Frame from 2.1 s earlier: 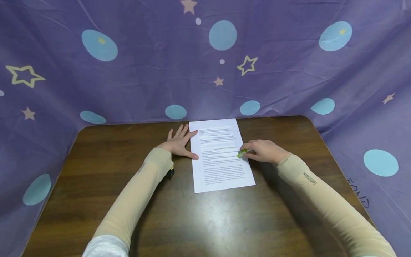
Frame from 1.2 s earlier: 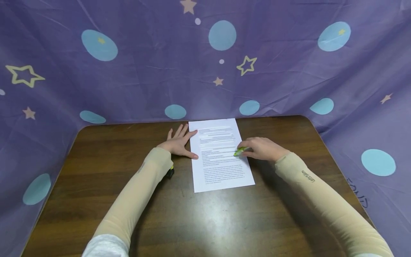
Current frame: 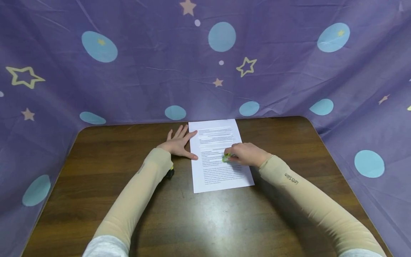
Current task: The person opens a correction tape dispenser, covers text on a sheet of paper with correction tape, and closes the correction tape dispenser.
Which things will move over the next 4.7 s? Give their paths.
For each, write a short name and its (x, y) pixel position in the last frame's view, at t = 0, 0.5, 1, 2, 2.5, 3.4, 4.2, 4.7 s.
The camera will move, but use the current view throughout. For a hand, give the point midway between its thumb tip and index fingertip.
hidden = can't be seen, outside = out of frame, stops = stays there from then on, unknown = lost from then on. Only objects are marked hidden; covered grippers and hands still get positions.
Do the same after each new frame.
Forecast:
green correction tape dispenser: (227, 157) (231, 157) (242, 155) (235, 154) (215, 158) (206, 161) (210, 161) (213, 160)
right hand: (224, 159) (229, 159) (239, 158) (232, 156) (213, 161) (203, 164) (208, 163) (211, 162)

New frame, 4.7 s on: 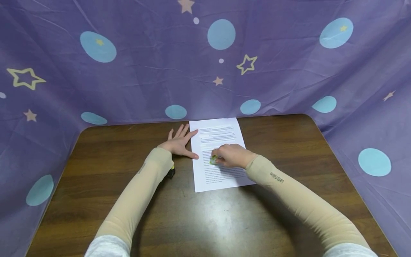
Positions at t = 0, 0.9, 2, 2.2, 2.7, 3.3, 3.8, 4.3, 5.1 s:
green correction tape dispenser: (214, 159) (228, 157) (245, 156) (246, 156) (246, 156) (224, 159) (209, 162) (207, 162) (215, 161)
right hand: (212, 162) (227, 160) (242, 157) (243, 156) (242, 157) (221, 161) (206, 164) (205, 164) (215, 163)

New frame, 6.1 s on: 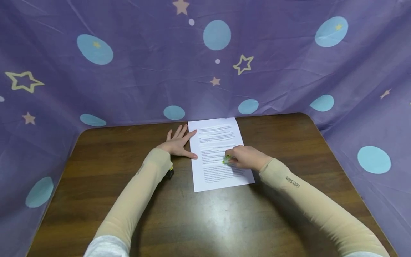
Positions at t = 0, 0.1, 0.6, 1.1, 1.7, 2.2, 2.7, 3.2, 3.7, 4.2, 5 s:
green correction tape dispenser: (227, 159) (227, 159) (228, 160) (224, 161) (209, 164) (204, 165) (208, 165) (218, 164) (228, 163) (237, 161) (245, 161)
right hand: (226, 161) (226, 161) (224, 162) (221, 163) (206, 167) (202, 167) (207, 167) (219, 166) (228, 165) (237, 163) (243, 162)

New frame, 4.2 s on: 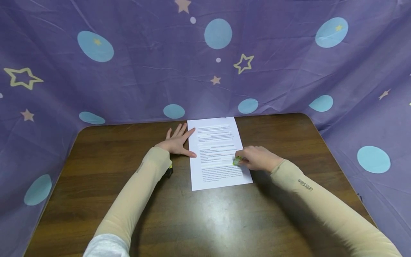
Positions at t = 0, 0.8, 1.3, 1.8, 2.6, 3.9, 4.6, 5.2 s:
green correction tape dispenser: (237, 161) (245, 160) (238, 162) (235, 164) (245, 162) (209, 168) (205, 170) (213, 169)
right hand: (237, 163) (242, 162) (236, 165) (233, 166) (242, 163) (207, 170) (204, 172) (213, 171)

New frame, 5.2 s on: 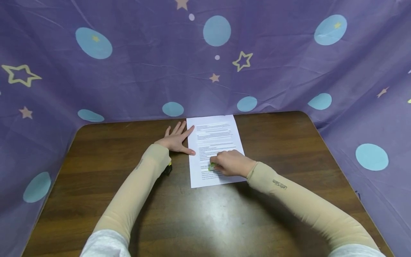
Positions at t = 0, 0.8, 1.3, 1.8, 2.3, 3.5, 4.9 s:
green correction tape dispenser: (212, 166) (222, 165) (231, 163) (240, 162) (245, 162) (229, 167) (234, 167)
right hand: (211, 169) (222, 167) (231, 165) (239, 164) (242, 163) (226, 169) (232, 168)

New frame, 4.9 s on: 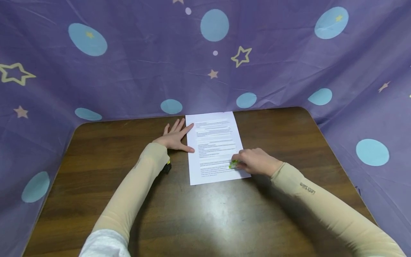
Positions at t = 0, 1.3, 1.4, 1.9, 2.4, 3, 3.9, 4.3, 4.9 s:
green correction tape dispenser: (234, 164) (230, 165) (225, 165) (209, 168) (204, 170) (207, 169) (214, 168) stops
right hand: (232, 166) (227, 167) (223, 167) (207, 170) (203, 171) (206, 171) (213, 169) (213, 171) (216, 171)

